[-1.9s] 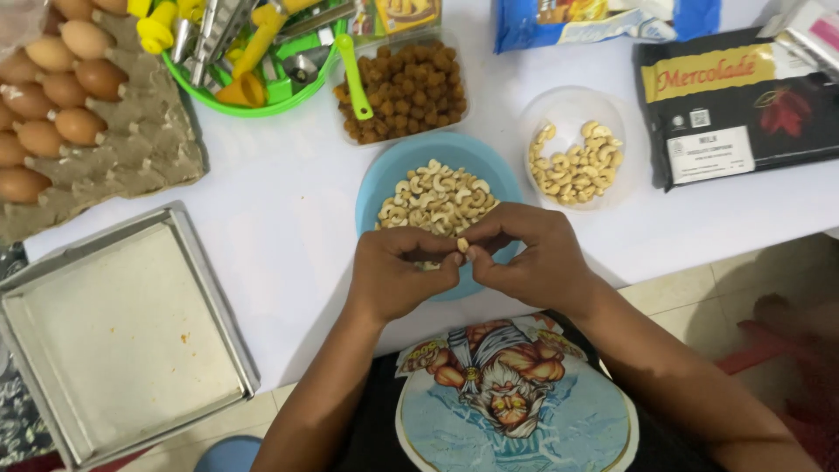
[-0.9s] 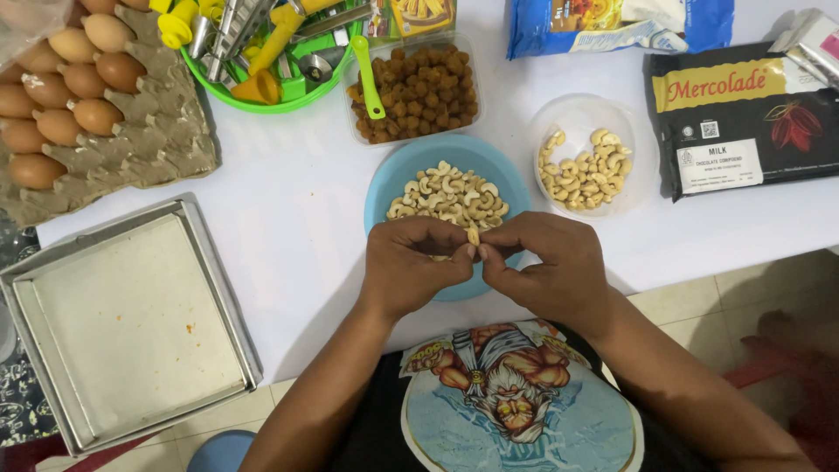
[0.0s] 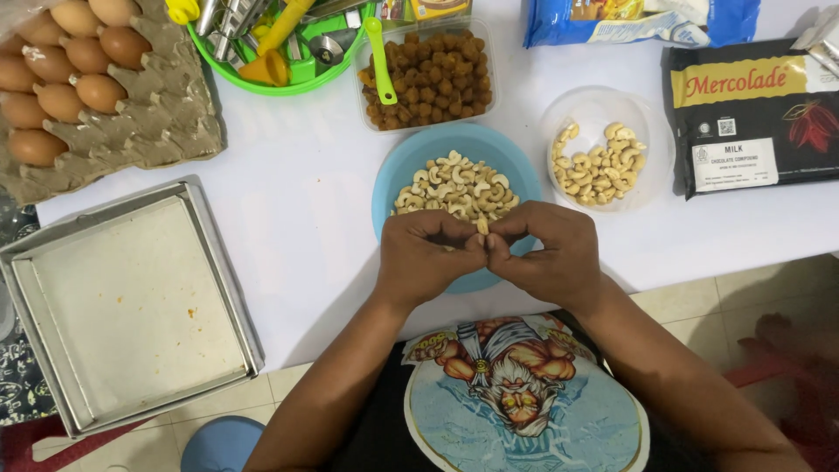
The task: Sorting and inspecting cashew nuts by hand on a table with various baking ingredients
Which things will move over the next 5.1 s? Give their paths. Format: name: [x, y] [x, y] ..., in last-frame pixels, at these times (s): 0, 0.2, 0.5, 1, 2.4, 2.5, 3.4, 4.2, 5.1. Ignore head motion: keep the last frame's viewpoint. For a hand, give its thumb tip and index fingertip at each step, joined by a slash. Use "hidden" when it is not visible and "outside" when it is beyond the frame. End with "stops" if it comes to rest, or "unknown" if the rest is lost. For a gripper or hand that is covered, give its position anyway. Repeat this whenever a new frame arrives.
pale cashew nut: [482, 227] [482, 229] [481, 230] [479, 232] [477, 218] [477, 217] [469, 206] [476, 204] [468, 201]
left hand: [482, 241]/[475, 237] [482, 244]/[475, 236] [481, 244]/[473, 237] [475, 246]/[469, 240] [477, 230]/[470, 228] [479, 230]/[471, 231] [473, 220]/[466, 223] [482, 217]/[472, 220] [469, 214]/[460, 214]
right hand: [487, 231]/[494, 234] [491, 232]/[496, 237] [490, 236]/[496, 241] [486, 240]/[494, 242] [486, 227]/[487, 225] [488, 226]/[489, 223] [478, 217]/[483, 214] [489, 210]/[492, 207] [481, 204]/[477, 205]

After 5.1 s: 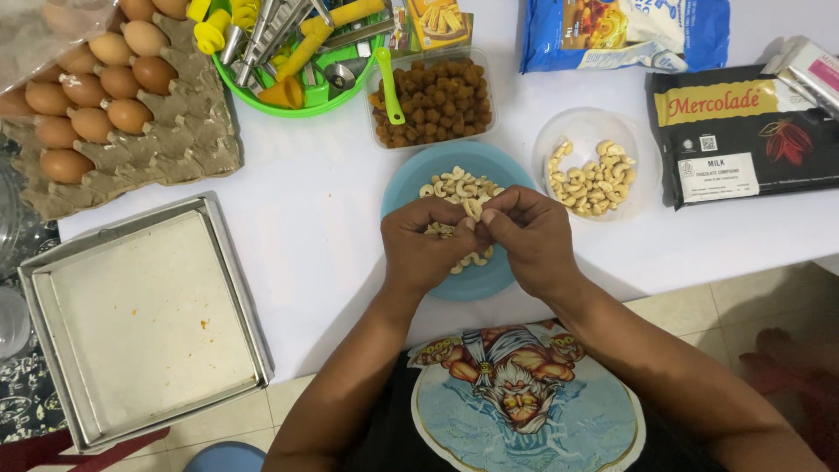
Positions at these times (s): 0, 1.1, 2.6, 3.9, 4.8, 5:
left hand: [473, 220]/[465, 221] [483, 228]/[476, 225] [478, 236]/[484, 204] [472, 196]/[464, 172] [502, 214]/[498, 198] [496, 214]/[491, 201]
right hand: [484, 212]/[481, 212] [498, 221]/[497, 220] [594, 171]/[589, 158] [591, 169]/[589, 174] [514, 216]/[510, 211] [497, 217]/[493, 209]

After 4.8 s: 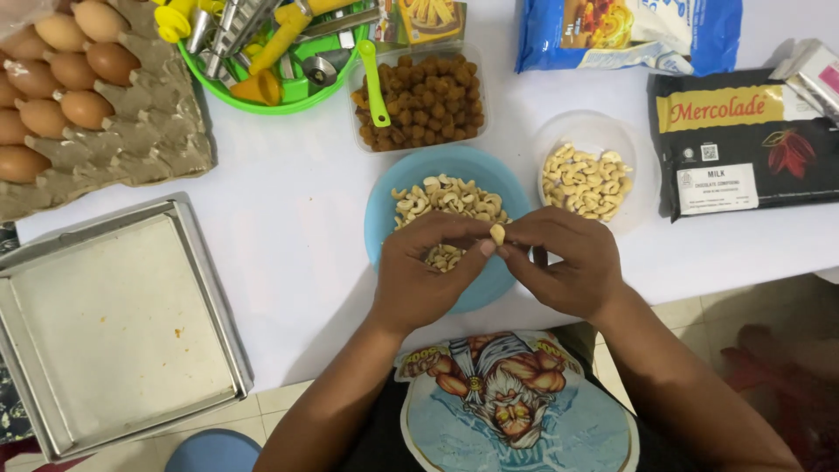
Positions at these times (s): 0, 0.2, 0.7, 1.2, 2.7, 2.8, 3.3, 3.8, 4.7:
pale cashew nut: [497, 233] [486, 234] [597, 181] hidden hidden hidden hidden hidden hidden
left hand: [493, 242]/[490, 225] [487, 241]/[482, 227] [441, 285]/[427, 282] [478, 285]/[476, 272] [483, 262]/[485, 252] [480, 268]/[487, 252] [480, 268]/[470, 267] [470, 268]/[464, 277] [471, 267]/[471, 257]
right hand: [506, 242]/[502, 237] [488, 241]/[484, 234] [601, 195]/[600, 172] [571, 204]/[579, 181] [498, 266]/[488, 251] [496, 267]/[486, 253] [494, 267]/[483, 253] [479, 279]/[478, 267] [486, 271]/[481, 256]

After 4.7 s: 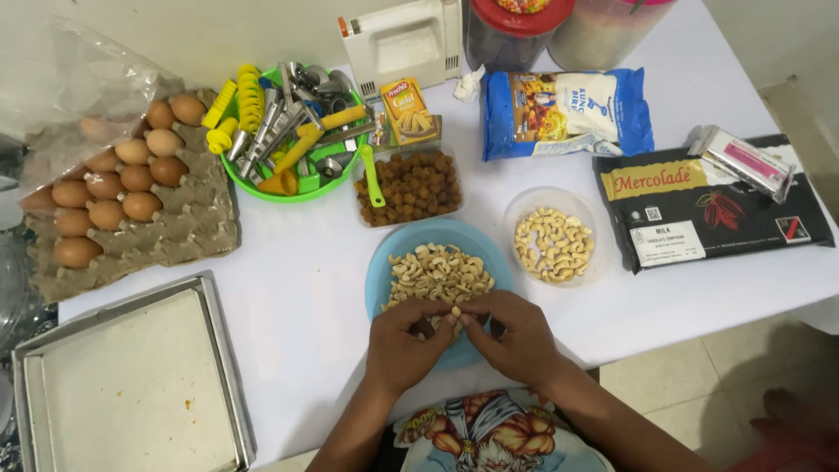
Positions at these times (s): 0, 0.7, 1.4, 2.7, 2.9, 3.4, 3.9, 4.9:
pale cashew nut: [456, 311] [451, 311] [454, 304] [441, 297] [442, 297] [444, 306] [443, 312] [445, 313]
left hand: [451, 317]/[451, 310] [451, 318]/[445, 311] [448, 308]/[451, 301] [443, 302]/[437, 297] [441, 301]/[439, 296] [447, 317]/[443, 309] stops
right hand: [462, 319]/[457, 306] [456, 314]/[448, 298] [463, 306]/[456, 296] [447, 298]/[437, 289] [450, 295]/[440, 288] [452, 310]/[449, 306] [441, 321]/[448, 315] [451, 312]/[451, 307]

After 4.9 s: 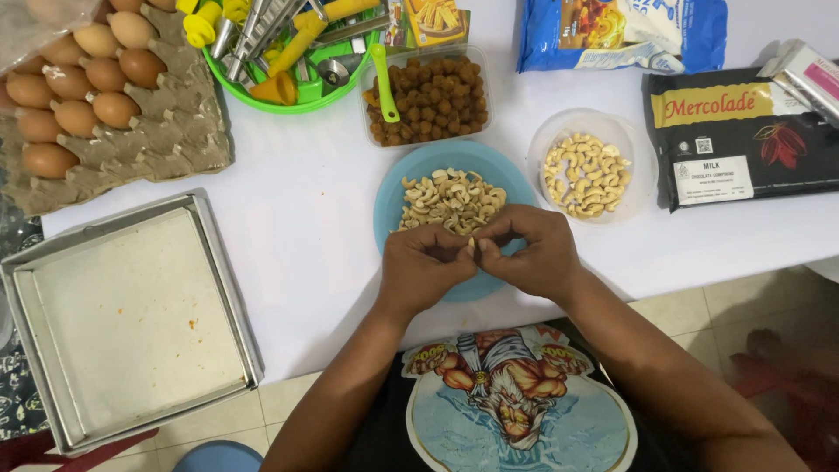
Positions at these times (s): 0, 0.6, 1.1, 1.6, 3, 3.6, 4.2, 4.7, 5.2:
pale cashew nut: [472, 244] [461, 231] [469, 236] hidden [434, 280] hidden hidden hidden hidden
left hand: [472, 251]/[466, 244] [462, 235]/[460, 227] [471, 247]/[465, 234] [433, 256]/[444, 236] [431, 292]/[424, 293] [441, 254]/[441, 253] [468, 232]/[472, 227] [476, 234]/[486, 226] [508, 225]/[516, 216]
right hand: [479, 242]/[481, 237] [474, 234]/[473, 222] [483, 235]/[482, 228] [498, 226]/[496, 222] [651, 165]/[648, 162] [606, 195]/[607, 177] [597, 193]/[600, 181] [582, 193]/[584, 187] [525, 217]/[521, 211]

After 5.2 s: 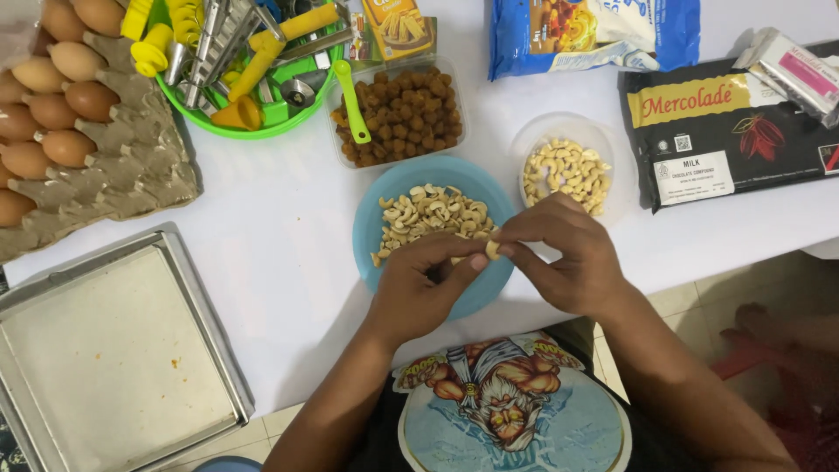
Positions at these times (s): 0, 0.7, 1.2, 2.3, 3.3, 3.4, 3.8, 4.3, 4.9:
pale cashew nut: [493, 248] [474, 252] [467, 265] [455, 269] [455, 272] [456, 272] [453, 262] [462, 261] [459, 252]
left hand: [482, 254]/[489, 244] [468, 258]/[471, 247] [461, 271]/[465, 259] [455, 275]/[448, 270] [456, 280]/[449, 276] [456, 280]/[449, 275] [456, 272]/[452, 266] [462, 272]/[460, 265] [460, 262]/[457, 248]
right hand: [498, 243]/[494, 239] [481, 255]/[478, 241] [479, 263]/[470, 255] [462, 277]/[457, 269] [456, 279]/[461, 271] [455, 277]/[461, 269] [460, 265]/[459, 259] [465, 263]/[459, 260] [470, 247]/[462, 238]

